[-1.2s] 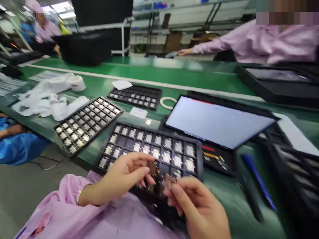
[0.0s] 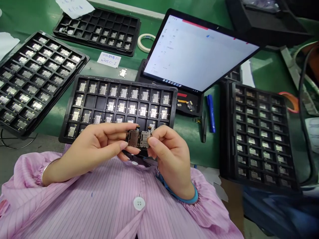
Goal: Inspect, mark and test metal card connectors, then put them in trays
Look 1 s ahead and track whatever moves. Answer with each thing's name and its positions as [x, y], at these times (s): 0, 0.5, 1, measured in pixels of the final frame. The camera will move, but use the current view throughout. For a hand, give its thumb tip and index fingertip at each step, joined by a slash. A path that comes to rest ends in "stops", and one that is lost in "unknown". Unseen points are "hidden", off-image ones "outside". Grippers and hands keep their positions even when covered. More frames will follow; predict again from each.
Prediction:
metal card connector with dark face: [133, 138] [133, 144] [128, 151]
shiny silver card connector: [145, 139] [145, 144] [139, 151]
left hand: [130, 143]/[139, 126] [132, 148]/[137, 134] [126, 156]/[131, 144]
right hand: [149, 136]/[154, 146] [148, 140]/[154, 151] [139, 146]/[147, 157]

